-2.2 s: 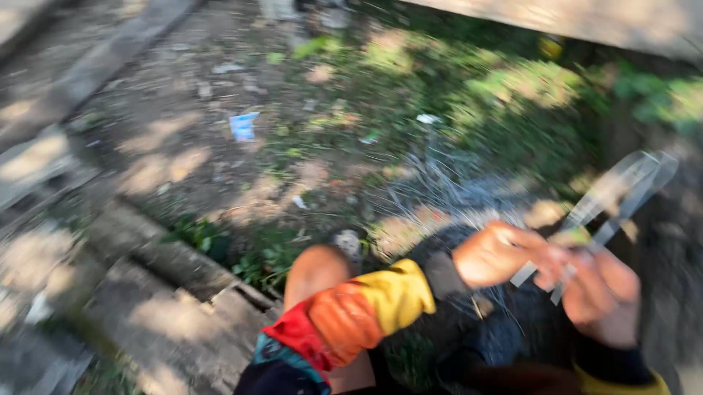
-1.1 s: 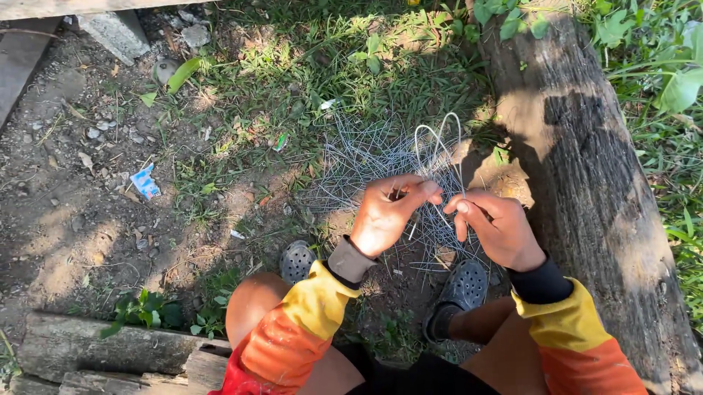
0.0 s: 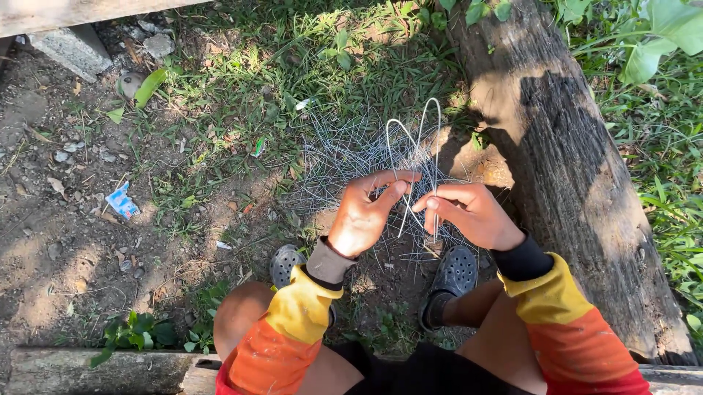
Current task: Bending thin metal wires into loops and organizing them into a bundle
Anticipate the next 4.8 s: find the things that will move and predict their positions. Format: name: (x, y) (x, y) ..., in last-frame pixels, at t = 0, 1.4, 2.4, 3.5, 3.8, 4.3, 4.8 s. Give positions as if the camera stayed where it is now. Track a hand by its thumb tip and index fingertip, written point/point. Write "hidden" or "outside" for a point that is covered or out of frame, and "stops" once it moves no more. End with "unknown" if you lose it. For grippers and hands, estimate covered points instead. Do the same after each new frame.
U-shaped metal wire loop: (428, 154) (423, 141) (478, 156) (470, 159) (468, 164) stops
U-shaped metal wire loop: (404, 165) (422, 157) (471, 169) (461, 172) (459, 176) (465, 180) (461, 182)
left hand: (405, 181)/(418, 177) (409, 198)/(422, 204) (434, 208)/(438, 218) (434, 197)/(422, 228) (428, 201)/(422, 237) (432, 204)/(423, 238) (432, 208)/(423, 241)
right hand: (429, 201)/(420, 212) (435, 187)/(423, 193) (443, 188)/(434, 192) (441, 190)/(433, 199) (436, 192)/(424, 195) (440, 203)/(425, 201) (439, 205)/(425, 204)

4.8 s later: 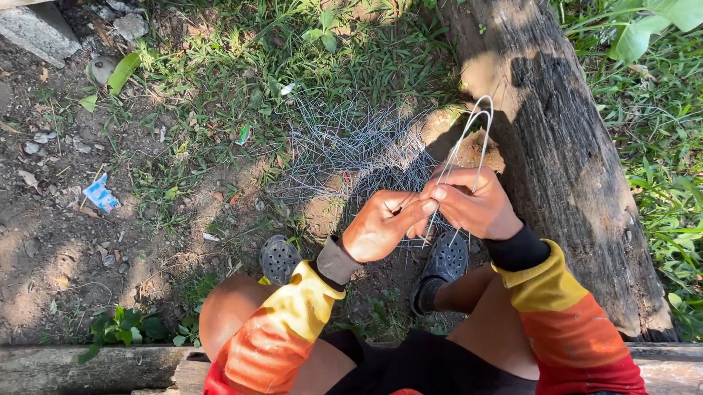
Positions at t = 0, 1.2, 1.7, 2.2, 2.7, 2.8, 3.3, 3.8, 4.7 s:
U-shaped metal wire loop: (467, 154) (469, 176) (421, 219) (432, 237) (467, 187) (469, 195) (395, 224) (414, 192) (400, 208)
U-shaped metal wire loop: (460, 170) (462, 187) (416, 203) (337, 152) (358, 193) (363, 202) hidden hidden hidden
bundle of bent metal wires: hidden hidden hidden (329, 197) (338, 218) (343, 221) hidden hidden hidden
left hand: (431, 198)/(422, 232) (385, 158)/(407, 170) (413, 181)/(417, 180) (302, 120)/(314, 125) (346, 137)/(353, 143) (369, 151)/(375, 158) (396, 173)/(402, 182) (334, 139)/(376, 159) (333, 141)/(378, 167)
right hand: (437, 194)/(422, 194) (458, 160)/(455, 182) (414, 212)/(403, 219) (400, 240)/(401, 248) (435, 167)/(442, 199) (430, 173)/(428, 196) (416, 198)/(413, 217) (436, 181)/(423, 197) (393, 201)/(383, 209)

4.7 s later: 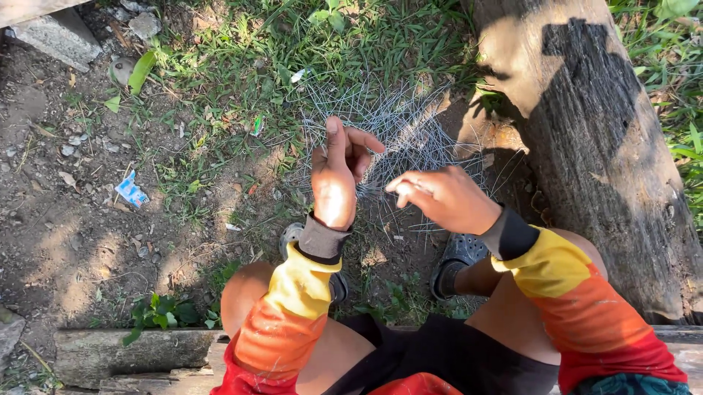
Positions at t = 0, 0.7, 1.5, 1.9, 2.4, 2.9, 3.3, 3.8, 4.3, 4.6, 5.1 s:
U-shaped metal wire loop: (406, 189) (426, 204) (398, 174) (391, 165) (397, 163) (381, 143) (381, 146) (377, 145) (375, 146) (377, 144) (408, 215)
bundle of bent metal wires: hidden hidden (366, 194) (359, 192) (364, 196) (348, 186) (349, 184) (353, 181) (343, 184) (348, 182) (355, 189)
left hand: (333, 121)/(382, 146) (430, 170)/(435, 180) (350, 125)/(378, 147) (325, 119)/(355, 136) (331, 122)/(360, 138) (303, 113)/(339, 121) (304, 113)/(340, 123) (305, 113)/(344, 124) (293, 115)/(332, 125) (298, 112)/(339, 120) (407, 148)/(407, 177)
right hand: (399, 181)/(389, 191) (425, 159)/(392, 151) (421, 171)/(411, 167) (448, 160)/(451, 160) (452, 155)/(461, 166) (506, 126)/(476, 148) (438, 179)/(412, 182) (443, 184)/(417, 184) (437, 176)/(426, 202) (441, 182)/(430, 209) (412, 188)/(412, 188)

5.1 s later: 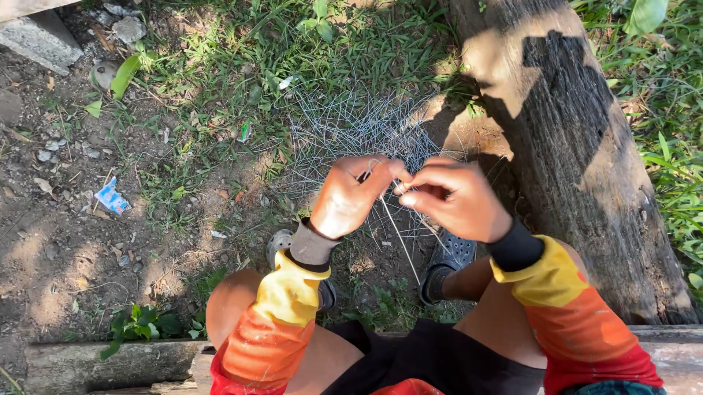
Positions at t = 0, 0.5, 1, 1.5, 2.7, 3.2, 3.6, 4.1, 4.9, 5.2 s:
U-shaped metal wire loop: (401, 219) (419, 184) (422, 187) (405, 200) (453, 137) (497, 103) (503, 90) (504, 99) (488, 117) (482, 120)
bundle of bent metal wires: (348, 194) (355, 199) (352, 198) (360, 202) (424, 197) (447, 232) (453, 228) (451, 212) (434, 205) (435, 204)
left hand: (400, 154)/(400, 182) (328, 128)/(363, 141) (320, 126)/(358, 141) (329, 128)/(367, 146) (452, 203)/(451, 171) (466, 219)/(480, 199) (463, 210)/(472, 192) (448, 201)/(450, 184) (433, 196)/(439, 179) (452, 197)/(440, 177)
right hand: (405, 193)/(405, 193) (412, 186)/(413, 201) (414, 196)/(408, 206) (391, 208)/(387, 212) (424, 178)/(419, 181) (480, 135)/(470, 156) (486, 130)/(475, 153) (479, 141)/(470, 162) (458, 157)/(444, 166) (452, 167)/(442, 172)

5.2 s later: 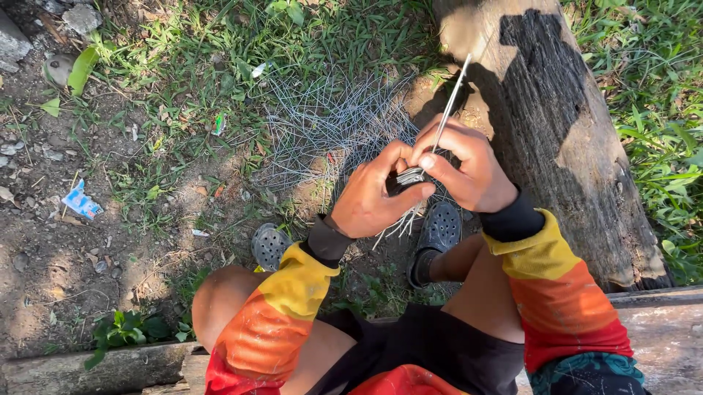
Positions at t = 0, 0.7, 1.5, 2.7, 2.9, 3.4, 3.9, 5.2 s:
U-shaped metal wire loop: (450, 104) (418, 112) (352, 86) (358, 88) (355, 92) (348, 91) (358, 151) (327, 168)
bundle of bent metal wires: (409, 195) (397, 210) (394, 200) (398, 207) (394, 206) (388, 208) (398, 239) (394, 231)
left hand: (425, 187)/(412, 166) (420, 179)/(419, 170) (390, 154)/(399, 154) (397, 160)/(404, 161) (394, 162)/(403, 159) (383, 167)/(395, 162) (392, 216)/(403, 212) (380, 212)/(394, 206)
right hand: (422, 155)/(414, 161) (407, 154)/(393, 130) (390, 200)/(384, 164) (398, 206)/(384, 184) (399, 207)/(388, 191) (388, 210)/(379, 187) (394, 252)/(382, 234) (394, 252)/(400, 253)

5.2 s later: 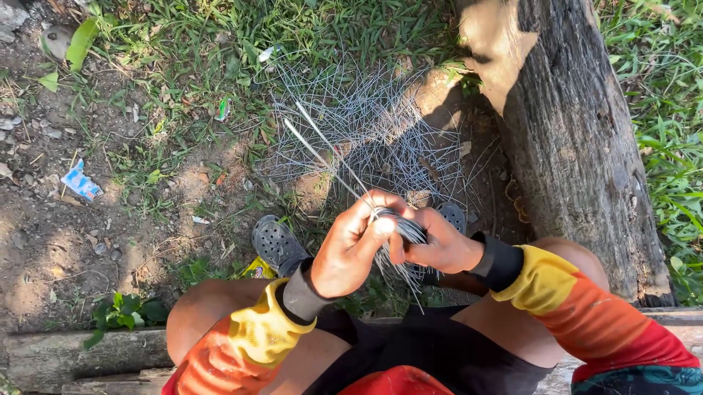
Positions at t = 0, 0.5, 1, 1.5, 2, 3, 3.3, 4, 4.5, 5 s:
U-shaped metal wire loop: (333, 162) (322, 186) (339, 183) (352, 165) (349, 120) (442, 187) (454, 178) (457, 161) (452, 143) (433, 163)
bundle of bent metal wires: (402, 236) (399, 246) (396, 245) (395, 249) (389, 214) (405, 202) (406, 197) (388, 196) (413, 212) (405, 209)
left hand: (389, 217)/(405, 211) (382, 231)/(397, 228) (384, 232)/(396, 228) (380, 220)/(393, 220) (385, 185)/(398, 182) (413, 211)/(416, 176) (398, 215)/(404, 165) (413, 193)/(427, 188) (440, 200)/(438, 207) (424, 198)/(429, 204)
right hand: (399, 256)/(405, 258) (387, 259)/(402, 260) (393, 258)/(412, 258) (395, 258)/(413, 260) (385, 227)/(375, 206) (418, 183)/(406, 174) (426, 180)/(416, 174) (430, 163)/(418, 159) (437, 147)/(417, 138) (424, 161)/(404, 148)

